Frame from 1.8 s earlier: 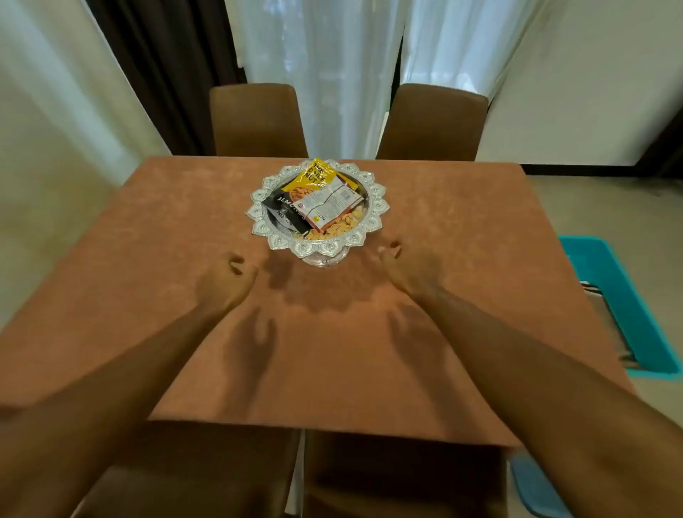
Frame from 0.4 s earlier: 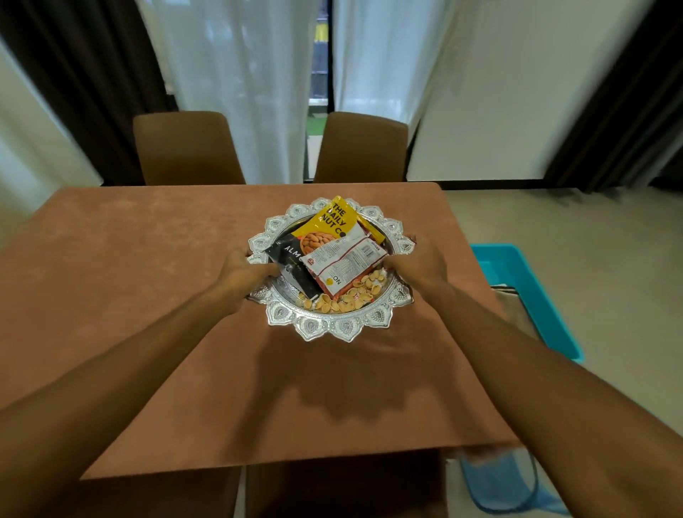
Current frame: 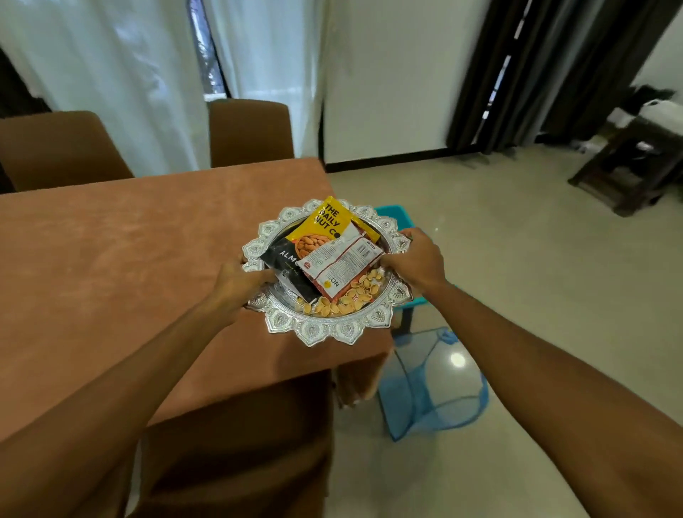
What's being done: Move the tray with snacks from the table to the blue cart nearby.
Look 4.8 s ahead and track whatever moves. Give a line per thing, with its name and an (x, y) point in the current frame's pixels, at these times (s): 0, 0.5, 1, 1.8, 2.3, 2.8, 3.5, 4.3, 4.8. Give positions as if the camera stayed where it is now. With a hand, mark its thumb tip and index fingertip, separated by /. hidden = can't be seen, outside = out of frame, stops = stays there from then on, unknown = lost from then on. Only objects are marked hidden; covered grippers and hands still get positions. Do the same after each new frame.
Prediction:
silver pedestal tray with snacks: (330, 267) (463, 290) (474, 281) (484, 231) (398, 199) (371, 222) (370, 223) (370, 231) (371, 224)
left hand: (277, 279)/(266, 264) (420, 294)/(405, 278) (443, 283)/(424, 273) (473, 236)/(456, 231) (388, 210)/(376, 210) (371, 241)/(362, 243) (380, 236)/(372, 243) (384, 240)/(375, 246) (391, 250)/(391, 253)
right hand: (379, 258)/(395, 238) (514, 284)/(528, 266) (515, 273)/(524, 258) (514, 214)/(509, 204) (427, 180)/(422, 170) (387, 193)/(380, 189) (375, 190)/(368, 186) (370, 196)/(362, 198) (376, 192)/(366, 187)

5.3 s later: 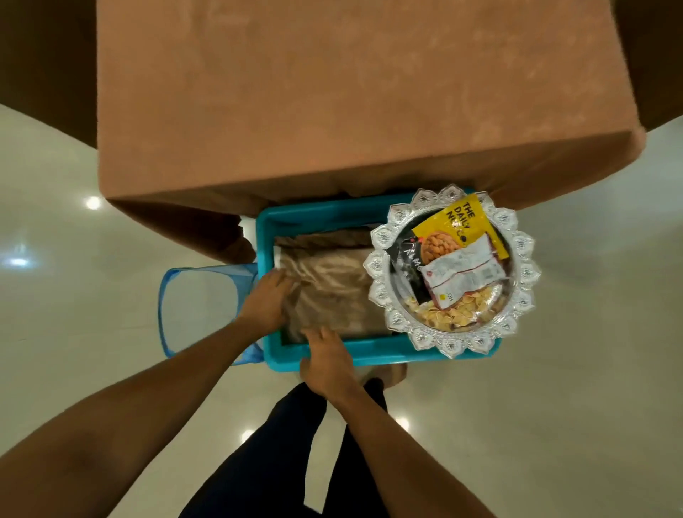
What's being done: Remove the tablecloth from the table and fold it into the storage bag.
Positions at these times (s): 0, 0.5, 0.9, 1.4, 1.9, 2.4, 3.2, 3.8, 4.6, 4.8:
orange-brown tablecloth: (357, 85) (357, 85) (357, 85) (357, 85) (357, 85) (357, 85) outside outside outside outside
leaf-patterned tablecloth with tan backing: (329, 288) (336, 284) (336, 281) (313, 292) (310, 296) (278, 291) stops
left hand: (281, 318)/(292, 288) (292, 284)/(307, 282) (290, 279)/(306, 278) (266, 283)/(276, 281) (265, 290)/(272, 284) (184, 196)/(194, 188) (115, 99)/(135, 80) (137, 33)/(140, 43) outside outside
right hand: (305, 358)/(305, 330) (284, 346)/(305, 296) (297, 328)/(307, 303) (277, 328)/(276, 314) (270, 350)/(270, 317) (231, 221)/(237, 201) (134, 98)/(180, 95) outside outside outside

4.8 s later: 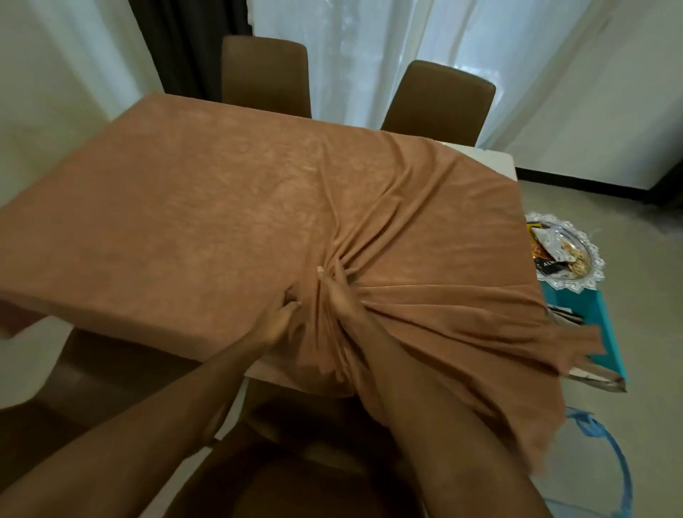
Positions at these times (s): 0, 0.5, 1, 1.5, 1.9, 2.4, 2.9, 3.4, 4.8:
orange-brown tablecloth: (299, 230) (301, 231) (304, 238) (288, 236) (232, 225) (219, 228) (215, 229) (224, 234) (240, 242)
left hand: (298, 302)/(295, 287) (303, 290)/(293, 279) (279, 297)/(277, 282) (192, 279)/(182, 255) (144, 253)/(145, 243) (43, 250)/(48, 256) (147, 270)/(156, 270) (81, 260)/(74, 249) (176, 236)/(187, 239)
right hand: (313, 272)/(331, 260) (365, 298)/(404, 292) (369, 282)/(408, 273) (275, 238)/(321, 246) (205, 221)/(238, 222) (123, 237)/(183, 219) (117, 233)/(190, 213) (172, 259)/(192, 217) (246, 256)/(242, 235)

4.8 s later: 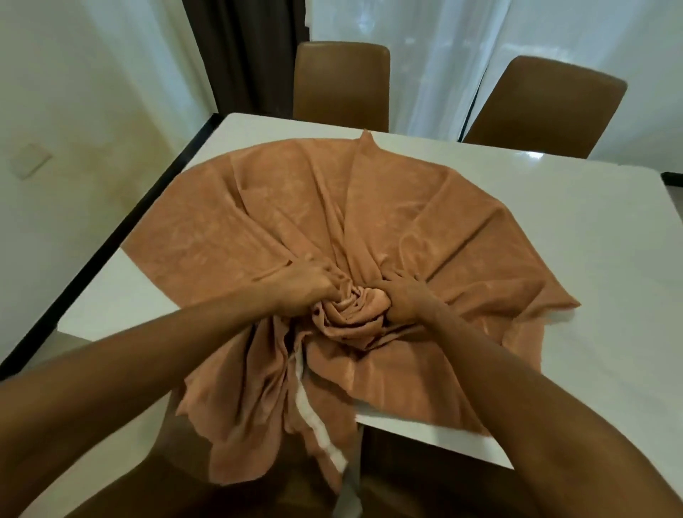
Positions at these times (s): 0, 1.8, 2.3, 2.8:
orange-brown tablecloth: (347, 283) (332, 272) (344, 269) (348, 277)
left hand: (321, 306)/(329, 307) (273, 243)/(254, 223) unknown
right hand: (380, 316)/(366, 287) (319, 325)/(315, 320) (332, 307)/(343, 300) (327, 303)/(361, 262)

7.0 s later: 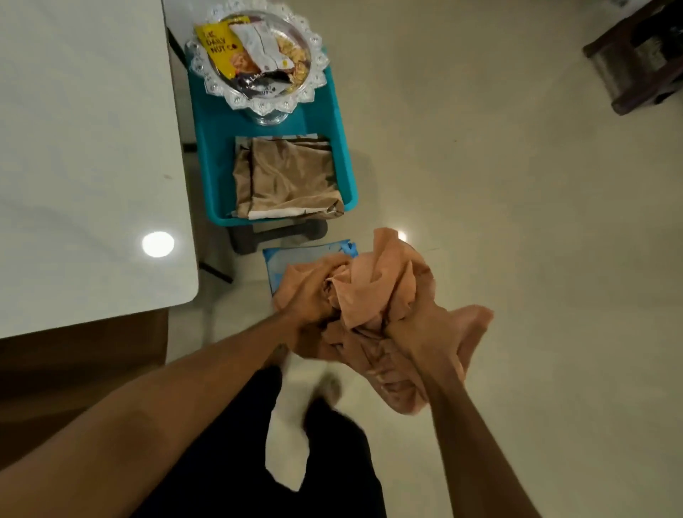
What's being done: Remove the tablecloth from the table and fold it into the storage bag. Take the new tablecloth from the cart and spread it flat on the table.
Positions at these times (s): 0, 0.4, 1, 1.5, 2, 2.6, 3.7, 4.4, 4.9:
orange-brown tablecloth: hidden hidden (315, 299) (317, 293) (309, 291) (309, 319) stops
blue mesh storage bag: (304, 262) (303, 299) (307, 297) (308, 290) (311, 292) (310, 292) (320, 322) (315, 314) (315, 314)

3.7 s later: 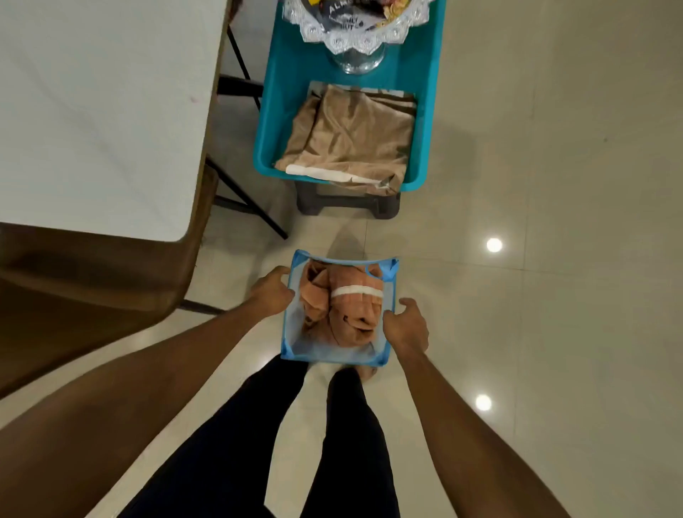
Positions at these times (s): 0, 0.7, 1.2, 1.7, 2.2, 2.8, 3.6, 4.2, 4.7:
leaf-patterned tablecloth with tan backing: (352, 137) (352, 137) (352, 131) (328, 125) (252, 73) outside outside outside outside
left hand: (289, 292)/(291, 275) (300, 190)/(303, 144) (314, 185)/(334, 156) (321, 166)/(315, 112) (88, 13)/outside outside outside outside outside
right hand: (389, 313)/(403, 300) (375, 215)/(373, 171) (367, 173)/(364, 165) (341, 100)/(323, 88) outside outside outside outside outside

